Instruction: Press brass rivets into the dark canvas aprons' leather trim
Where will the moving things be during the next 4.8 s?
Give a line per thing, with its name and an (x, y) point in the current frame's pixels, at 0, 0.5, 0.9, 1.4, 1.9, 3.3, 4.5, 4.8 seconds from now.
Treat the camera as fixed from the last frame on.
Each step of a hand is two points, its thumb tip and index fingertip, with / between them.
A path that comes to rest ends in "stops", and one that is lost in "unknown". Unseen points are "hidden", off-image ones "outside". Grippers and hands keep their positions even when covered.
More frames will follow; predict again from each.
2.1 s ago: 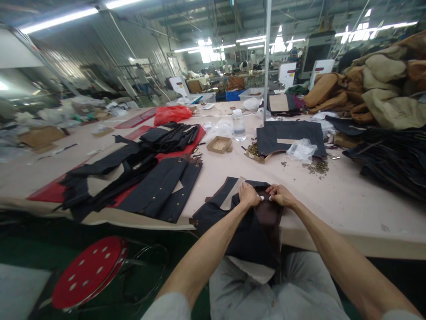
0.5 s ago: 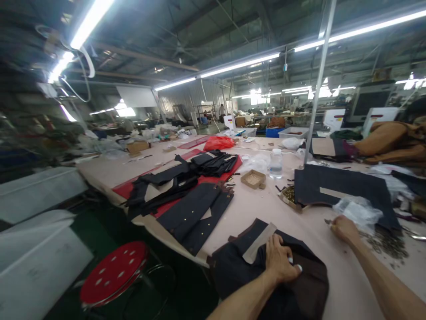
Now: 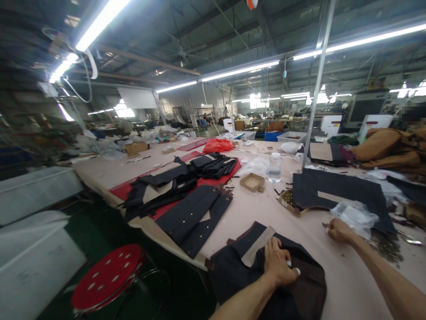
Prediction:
dark canvas apron with beige panel and brown leather trim: (266, 276) (271, 290) (270, 288) (269, 286) (269, 287) (267, 277) (268, 286) (266, 283)
left hand: (298, 273)/(290, 266) (301, 271)/(294, 264) (300, 264)/(297, 260) (299, 263)/(297, 258) (298, 262)/(296, 258) (292, 248)/(295, 245) (292, 253)/(295, 253) (291, 253)/(295, 253)
right hand: (331, 233)/(332, 234) (332, 231)/(332, 233) (318, 274)/(316, 272) (315, 270)/(311, 268) (311, 267)/(309, 263) (382, 243)/(391, 243) (379, 238)/(397, 243) (379, 240)/(389, 241)

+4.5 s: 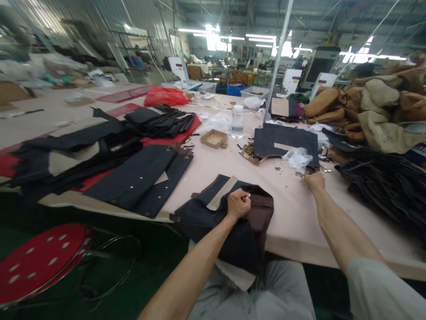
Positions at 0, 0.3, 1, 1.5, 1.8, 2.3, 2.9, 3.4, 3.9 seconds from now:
left hand: (246, 198)/(249, 198) (246, 198)/(249, 197) (251, 204)/(251, 208) (249, 205)/(251, 206) (250, 206)/(252, 206) (253, 207)/(252, 205) (255, 208)/(252, 207) (253, 207)/(256, 202) (252, 203)/(253, 200)
right hand: (305, 175)/(314, 177) (305, 176)/(310, 176) (256, 206)/(254, 206) (256, 206)/(256, 205) (257, 206)/(256, 205) (259, 207)/(257, 205) (258, 206)/(257, 204) (260, 202)/(259, 201) (258, 203)/(256, 201)

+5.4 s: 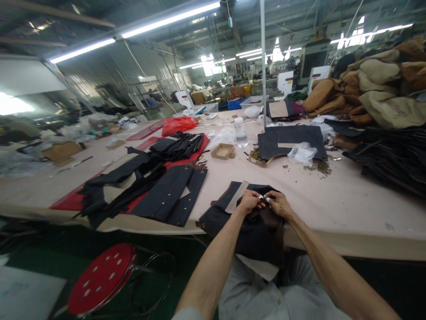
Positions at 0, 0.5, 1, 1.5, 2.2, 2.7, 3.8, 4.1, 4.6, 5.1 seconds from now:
left hand: (264, 199)/(264, 200) (265, 202)/(265, 201) (267, 206)/(267, 203) (265, 204)/(266, 203) (265, 203)/(264, 203) (264, 205)/(264, 204) (263, 205)/(263, 202) (259, 201)/(259, 199) (256, 199)/(256, 197) (256, 200)/(255, 199)

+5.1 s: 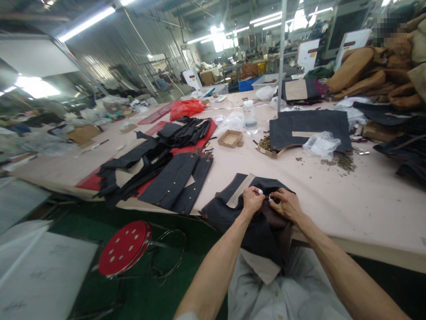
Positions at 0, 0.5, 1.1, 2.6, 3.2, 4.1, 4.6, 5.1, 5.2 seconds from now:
right hand: (272, 201)/(270, 196) (275, 198)/(272, 197) (273, 196)/(275, 196) (272, 197)/(276, 197) (271, 196)/(275, 194) (306, 158)/(304, 156) (300, 159)/(302, 160) (284, 173)/(283, 173) (277, 185)/(276, 184)

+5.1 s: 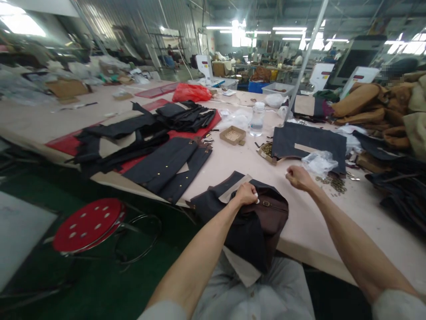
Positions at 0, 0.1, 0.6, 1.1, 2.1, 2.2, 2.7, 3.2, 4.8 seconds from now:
dark canvas apron with beige panel and brown leather trim: (242, 222) (242, 223) (239, 222) (241, 223) (244, 226) (244, 228) (246, 224) (238, 234) hidden
left hand: (257, 202)/(256, 197) (257, 202)/(256, 198) (255, 202)/(256, 199) (256, 201)/(255, 198) (247, 229)/(246, 217) (244, 227)/(243, 216) (221, 234)/(213, 225) unknown
right hand: (283, 182)/(282, 181) (275, 192)/(274, 191) (264, 204)/(262, 204) (263, 203)/(263, 201) (271, 204)/(272, 201) (274, 202)/(276, 197) (280, 197)/(276, 192) (288, 205)/(279, 197) (284, 230)/(284, 223)

